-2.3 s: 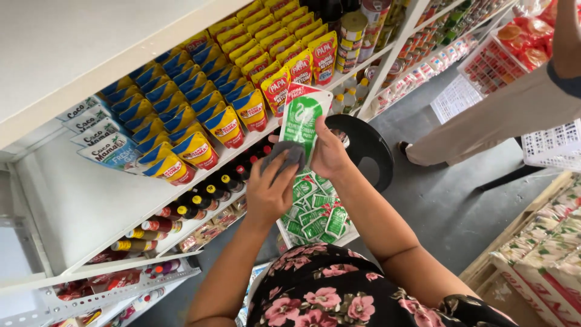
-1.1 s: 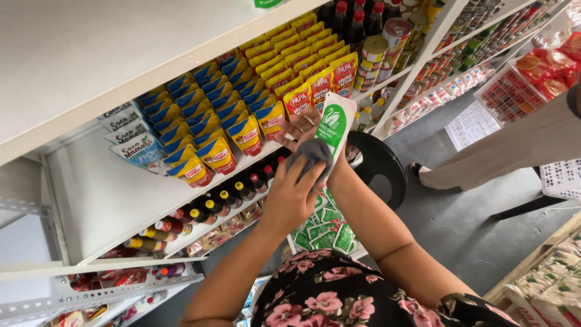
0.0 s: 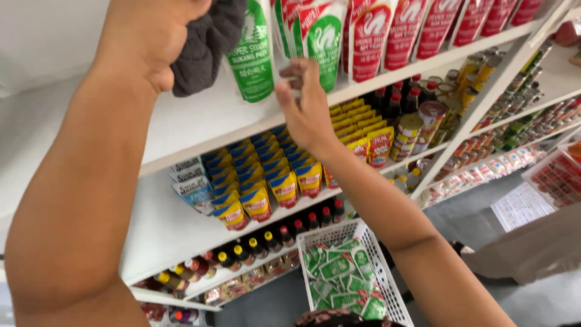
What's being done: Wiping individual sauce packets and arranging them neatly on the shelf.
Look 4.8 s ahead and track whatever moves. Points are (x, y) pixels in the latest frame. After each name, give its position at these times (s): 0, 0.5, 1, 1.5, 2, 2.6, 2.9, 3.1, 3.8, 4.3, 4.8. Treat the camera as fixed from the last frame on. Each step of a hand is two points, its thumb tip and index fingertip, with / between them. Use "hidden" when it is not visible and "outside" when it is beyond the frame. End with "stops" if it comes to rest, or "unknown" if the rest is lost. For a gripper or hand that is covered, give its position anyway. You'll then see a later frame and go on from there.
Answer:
dark gray cloth: (207, 44) outside outside (224, 7) (226, 7) outside outside (201, 31) (325, 221) (351, 253) (352, 256)
green and white sauce pouch: (251, 50) outside (239, 3) (240, 13) (242, 11) (240, 15) (240, 15) (240, 15) hidden hidden hidden
left hand: outside outside outside outside outside outside outside (188, 6)/outside (324, 230)/(324, 222) (348, 257)/(350, 252) (349, 257)/(350, 256)
right hand: (283, 82)/(290, 66) (247, 108)/(251, 79) (242, 122)/(251, 91) (239, 121)/(248, 90) (239, 119)/(247, 89) (241, 119)/(250, 88) (241, 111)/(249, 86) (246, 114)/(252, 97) (372, 222)/(373, 221) (382, 258)/(383, 257) (387, 271)/(387, 272)

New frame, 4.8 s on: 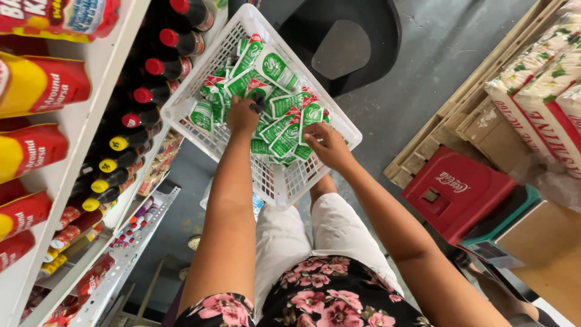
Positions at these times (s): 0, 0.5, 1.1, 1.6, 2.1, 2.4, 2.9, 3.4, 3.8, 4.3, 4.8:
dark gray cloth: (258, 103) (274, 159) (193, 215) (180, 269) outside outside outside hidden hidden hidden hidden
green and white sauce pouch: (258, 92) (278, 122) (223, 163) (141, 232) (158, 275) (163, 241) (74, 269) hidden hidden hidden hidden
left hand: (254, 108)/(255, 105) (269, 149)/(274, 137) (227, 240)/(215, 220) (212, 282)/(200, 276) outside outside outside unknown
right hand: (304, 136)/(305, 132) (303, 112)/(292, 106) (273, 161)/(194, 150) (168, 245)/(118, 181) (121, 247)/(57, 273) (90, 241)/(0, 224) (60, 256)/(45, 233) unknown

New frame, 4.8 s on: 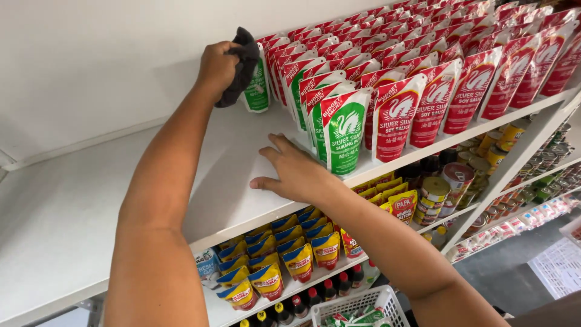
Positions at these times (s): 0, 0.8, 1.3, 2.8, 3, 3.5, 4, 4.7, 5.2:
dark gray cloth: (240, 66) (243, 67) (208, 52) (361, 315) outside outside outside (360, 288) (369, 254)
green and white sauce pouch: (255, 80) (259, 82) (264, 94) stops
green and white sauce pouch: hidden hidden hidden hidden hidden outside outside (373, 280) (376, 264)
left hand: (236, 57)/(245, 50) (240, 58)/(247, 52) (204, 33)/(212, 25) (369, 306)/(358, 301) (374, 323)/(362, 317) outside outside/(379, 324) (370, 299)/(360, 279) (379, 264)/(375, 243)
right hand: (254, 186)/(263, 151) (253, 184)/(264, 149) (257, 181)/(267, 148) (413, 308)/(417, 298) (419, 319)/(422, 312) outside outside (390, 279)/(375, 266) (386, 269)/(369, 257)

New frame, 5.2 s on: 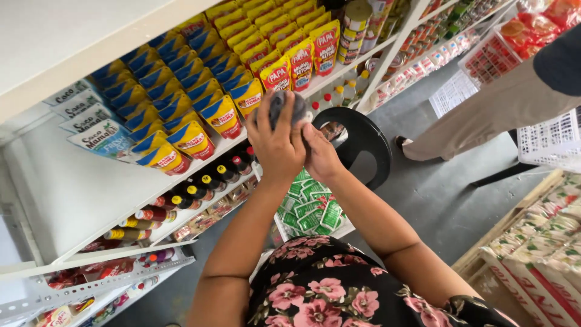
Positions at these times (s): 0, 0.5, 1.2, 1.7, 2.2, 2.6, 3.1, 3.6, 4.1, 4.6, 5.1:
dark gray cloth: (286, 109) (263, 108) (279, 147) (259, 117) (232, 55) outside outside outside outside outside outside
green and white sauce pouch: (298, 123) (304, 135) (300, 119) (270, 103) (250, 76) hidden outside outside outside outside outside
left hand: (298, 119)/(291, 95) (262, 112)/(261, 94) (288, 162)/(278, 135) (259, 125)/(259, 99) (217, 61)/(232, 34) outside outside outside outside outside outside
right hand: (309, 126)/(290, 117) (320, 99)/(285, 100) (326, 83)/(290, 94) (276, 80)/(268, 92) (266, 25)/(253, 46) outside outside outside outside outside outside

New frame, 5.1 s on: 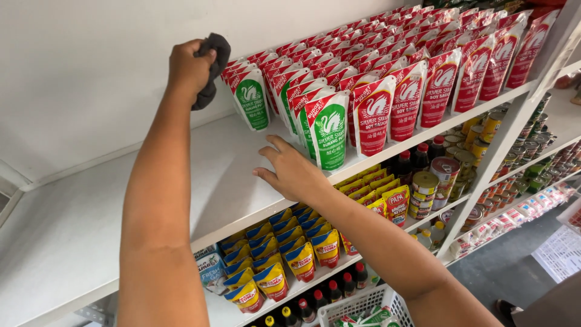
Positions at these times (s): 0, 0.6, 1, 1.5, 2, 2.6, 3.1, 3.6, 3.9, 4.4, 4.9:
dark gray cloth: (212, 65) (237, 105) (328, 256) (356, 283) outside outside (344, 259) (345, 245) (345, 270) (316, 260) (352, 264)
green and white sauce pouch: hidden hidden hidden hidden outside (389, 319) (366, 286) (345, 244) (348, 246) (368, 259) (367, 247)
left hand: (216, 52)/(214, 46) (234, 108)/(229, 86) (325, 266)/(331, 245) (357, 286)/(355, 277) outside (381, 322)/(381, 323) (347, 266)/(345, 252) (352, 265)/(352, 244) (345, 287)/(353, 269) (319, 270)/(319, 255) (357, 279)/(357, 259)
right hand: (256, 172)/(262, 151) (282, 187)/(288, 175) (359, 250)/(362, 240) (390, 301)/(390, 295) outside/(407, 325) (405, 314)/(405, 315) (381, 267)/(363, 266) (358, 252)/(345, 245) (366, 236)/(345, 237) (360, 237)/(333, 233) (358, 228)/(334, 221)

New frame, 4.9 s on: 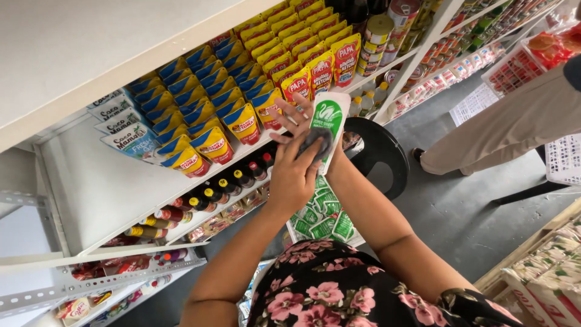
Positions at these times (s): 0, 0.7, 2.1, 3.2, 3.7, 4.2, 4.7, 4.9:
dark gray cloth: (315, 145) (294, 134) outside outside outside outside (215, 39) (295, 108)
green and white sauce pouch: (328, 127) (297, 113) outside outside outside outside outside hidden
left hand: (318, 161)/(321, 140) (285, 147)/(291, 122) outside outside outside outside (203, 78)/(205, 17) (281, 130)/(293, 95)
right hand: (323, 106)/(295, 97) (319, 91)/(308, 106) outside outside outside outside (264, 54)/(254, 21) (321, 106)/(319, 87)

